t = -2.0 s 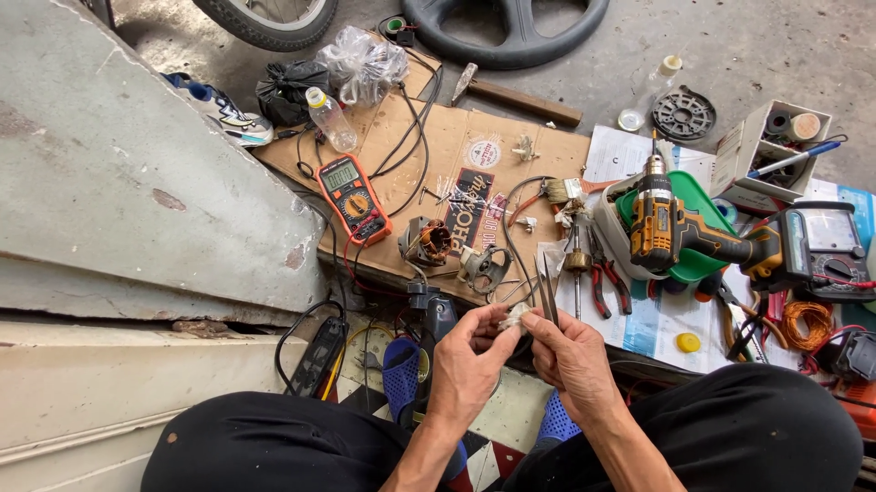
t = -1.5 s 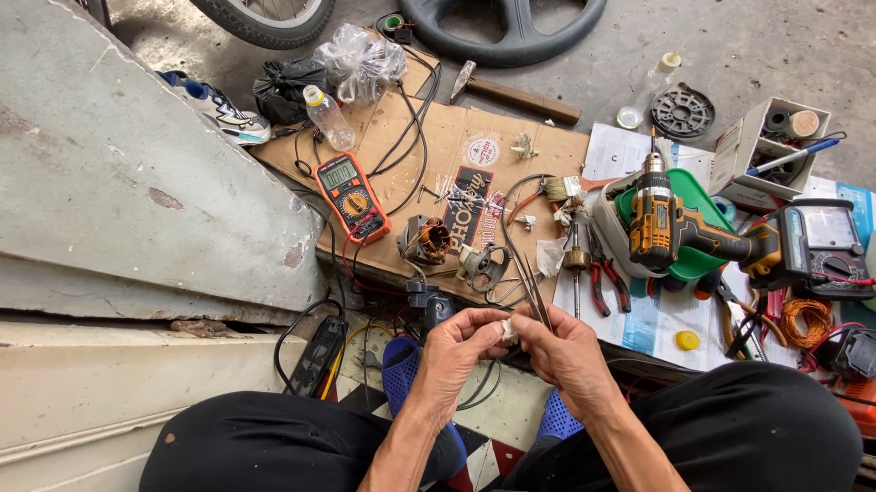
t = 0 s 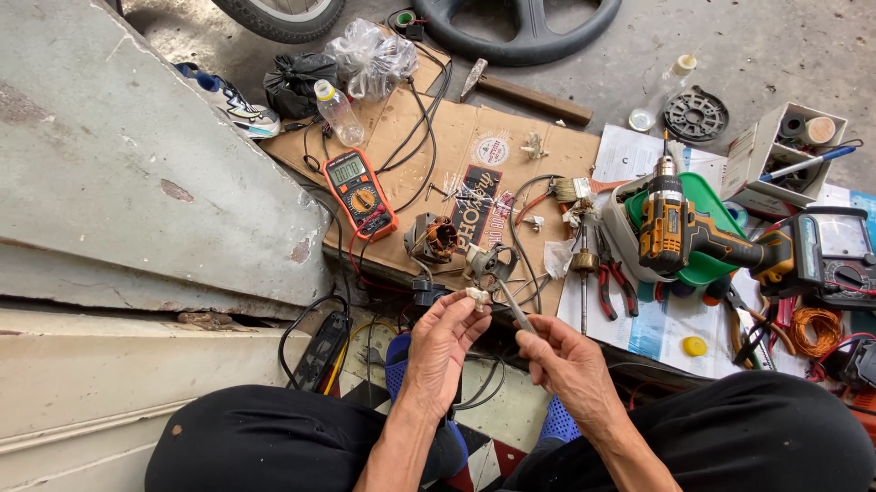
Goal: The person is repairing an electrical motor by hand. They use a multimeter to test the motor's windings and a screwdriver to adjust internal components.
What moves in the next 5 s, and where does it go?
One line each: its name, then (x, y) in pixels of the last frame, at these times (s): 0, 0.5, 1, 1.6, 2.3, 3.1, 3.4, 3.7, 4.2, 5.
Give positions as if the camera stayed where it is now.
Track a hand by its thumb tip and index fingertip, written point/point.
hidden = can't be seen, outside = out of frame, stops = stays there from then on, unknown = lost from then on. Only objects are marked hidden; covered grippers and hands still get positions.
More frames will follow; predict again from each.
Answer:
metal tweezers: (521, 317) (511, 329) (511, 326) (517, 291) (508, 288) (518, 311) (475, 356) (473, 366) (462, 350) (455, 368)
small wad of white tissue: (476, 295) (480, 298) (487, 296) (498, 270) (493, 270) hidden hidden hidden hidden hidden
gray metal motor end housing: (491, 264) (491, 264) (491, 264) (491, 264) (491, 270) (500, 285) (448, 324) (439, 329) (429, 323) (438, 322)
left hand: (470, 302)/(470, 293) (472, 304)/(473, 297) (481, 302)/(481, 296) (482, 250)/(465, 268) (489, 254)/(463, 261) (479, 260)/(489, 265) (406, 304)/(425, 293) (391, 316)/(409, 295) (378, 314)/(415, 303) (387, 317)/(398, 298)
right hand: (520, 335)/(512, 326) (516, 339)/(505, 328) (516, 332)/(517, 369) (521, 297)/(515, 306) (513, 293)/(509, 309) (529, 317)/(530, 350) (487, 370)/(486, 372) (481, 366)/(464, 382) (464, 367)/(464, 342) (450, 351)/(455, 384)

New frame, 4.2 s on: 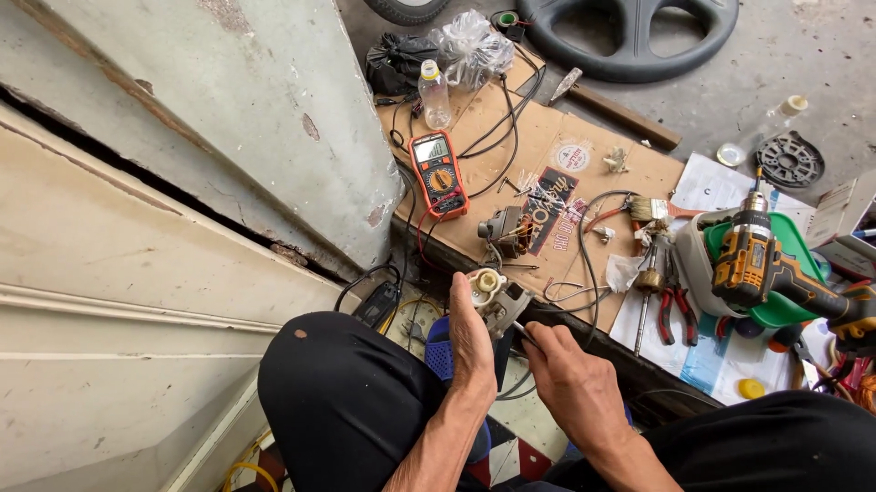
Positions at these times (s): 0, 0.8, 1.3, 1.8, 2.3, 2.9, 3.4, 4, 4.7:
gray metal motor end housing: (498, 301) (503, 303) (504, 304) (505, 303) (506, 302) (508, 301) (511, 301) (519, 306) (506, 302)
left hand: (454, 281)/(486, 280) (459, 286)/(464, 275) (458, 282)/(460, 282) (458, 286)/(482, 280) (457, 285)/(484, 287) (458, 282)/(490, 289) (461, 284)/(490, 293) (469, 283)/(503, 291) (455, 286)/(487, 293)
right hand: (525, 349)/(529, 326) (515, 330)/(514, 363) (514, 345)/(519, 336) (533, 328)/(534, 350) (523, 331)/(526, 352) (520, 324)/(525, 350) (528, 330)/(516, 325) (531, 329)/(524, 341) (533, 330)/(532, 348)

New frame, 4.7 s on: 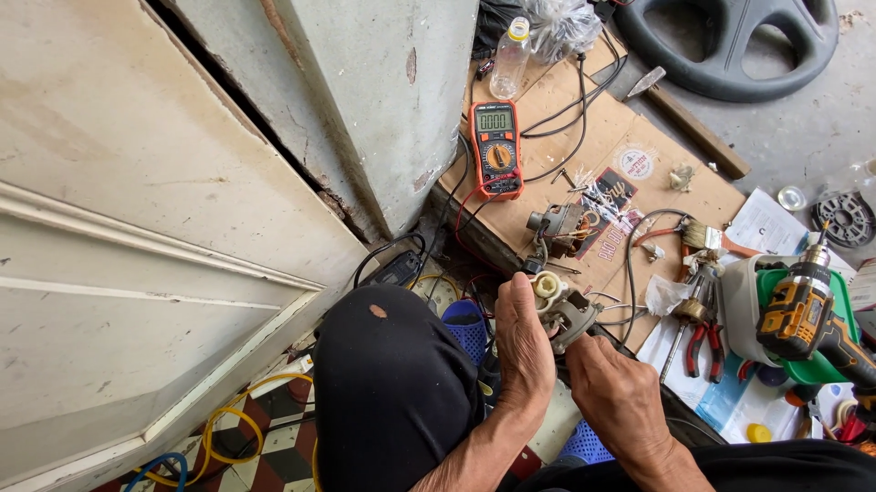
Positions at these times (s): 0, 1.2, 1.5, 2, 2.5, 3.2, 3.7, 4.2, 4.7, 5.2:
metal tweezers: hidden hidden hidden (609, 380) (633, 341) (661, 271) (714, 290) (624, 267) (608, 262) (597, 250)
small wad of white tissue: hidden hidden hidden (601, 357) (623, 320) (668, 249) (709, 265) (609, 247) (597, 246) (585, 237)
gray metal motor end housing: (563, 309) (582, 322) (596, 329) (549, 292) (552, 294) (556, 300) (627, 274) (630, 256) stops
left hand: (514, 281)/(540, 293) (534, 287)/(567, 292) (549, 284)/(577, 298) (500, 260)/(529, 267) (505, 274)/(542, 279) (511, 281)/(544, 290) (604, 256)/(595, 267) (566, 280)/(534, 256) (566, 247)/(530, 215) (566, 234)/(524, 211)
right hand: (584, 343)/(580, 362) (589, 357)/(588, 370) (593, 357)/(597, 389) (607, 376)/(585, 388) (626, 343)/(625, 333) (651, 276)/(640, 284) (710, 300)/(705, 312) (625, 274)/(625, 289) (612, 273)/(613, 288) (603, 259)/(597, 275)

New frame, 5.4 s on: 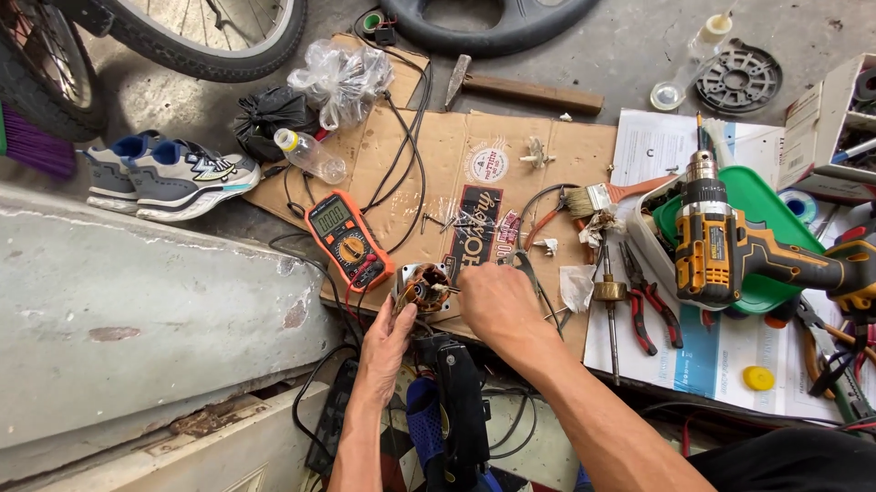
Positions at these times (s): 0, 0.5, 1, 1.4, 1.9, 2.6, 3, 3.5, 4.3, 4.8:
metal tweezers: (452, 290) (458, 292) (464, 295) (469, 297) (461, 296) (475, 319) (466, 347) (463, 354) hidden hidden
small wad of white tissue: (437, 288) (440, 288) (443, 287) (446, 286) (440, 286) (448, 295) (432, 315) (431, 324) hidden hidden
left hand: (420, 299)/(392, 288) (408, 308)/(402, 285) (408, 309)/(397, 290) (412, 308)/(395, 291) (413, 309)/(396, 292) (395, 321)/(376, 303) (417, 328)/(435, 309) (420, 333)/(432, 318) (414, 316)/(389, 300) (408, 312)/(393, 295)
right hand: (463, 289)/(471, 302) (439, 288)/(431, 283) (437, 288)/(429, 286) (474, 308)/(488, 311) (471, 312)/(469, 293) (477, 330)/(474, 316) (467, 355)/(454, 348) (460, 363)/(449, 354) (453, 293)/(460, 308) (446, 297)/(450, 301)

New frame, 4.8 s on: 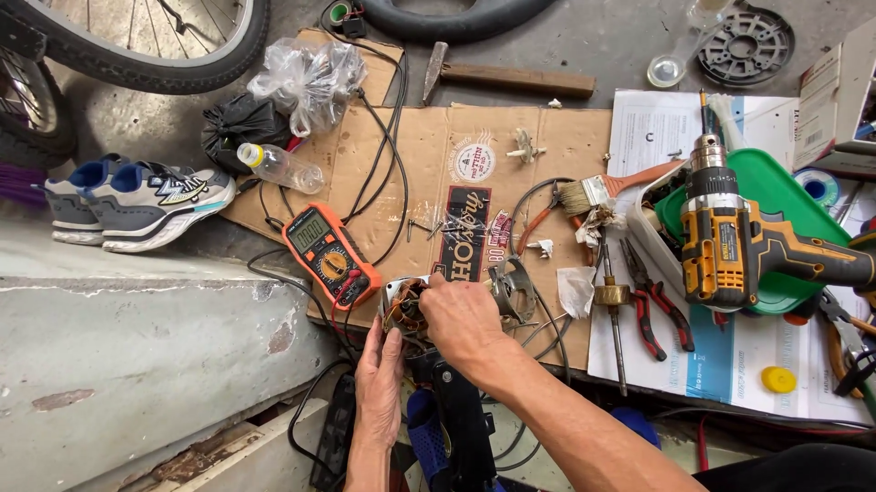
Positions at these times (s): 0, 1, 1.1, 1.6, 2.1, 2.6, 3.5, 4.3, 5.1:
right hand: (437, 310)/(442, 313) (425, 306)/(421, 304) (425, 312)/(420, 309) (436, 307)/(434, 307) (443, 305)/(438, 306) (456, 304)/(466, 307) (473, 318)/(466, 321) (450, 319)/(444, 320) (442, 310)/(441, 313)

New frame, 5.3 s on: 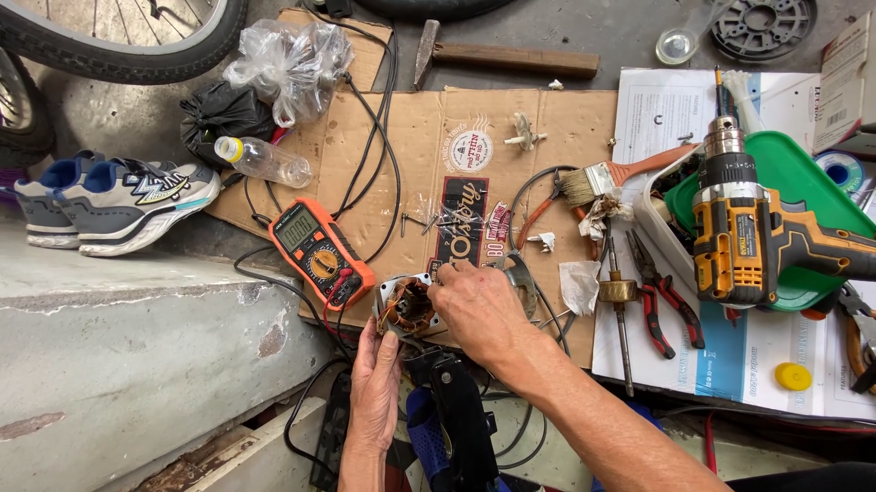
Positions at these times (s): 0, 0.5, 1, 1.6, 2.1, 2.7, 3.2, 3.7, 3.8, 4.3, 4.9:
metal tweezers: hidden hidden hidden hidden (451, 301) (564, 214) (545, 266) (524, 324) (510, 327) (502, 341) (542, 387)
left hand: (391, 333)/(383, 306) (391, 334)/(383, 306) (390, 334)/(384, 307) (392, 335)/(384, 307) (393, 334)/(385, 307) (390, 335)/(384, 308) (397, 340)/(383, 312) (433, 324)/(388, 310) (437, 322)/(387, 312) (430, 328)/(392, 307) (372, 341)/(392, 312)
right hand: (452, 304)/(448, 306) (444, 311)/(442, 313) (446, 315)/(441, 314) (436, 317)/(438, 320) (474, 312)/(468, 322) (583, 226)/(576, 210) (607, 254)/(622, 274) (535, 352)/(541, 332) (526, 361)/(535, 341) (520, 374)/(528, 358) (535, 420)/(517, 364)

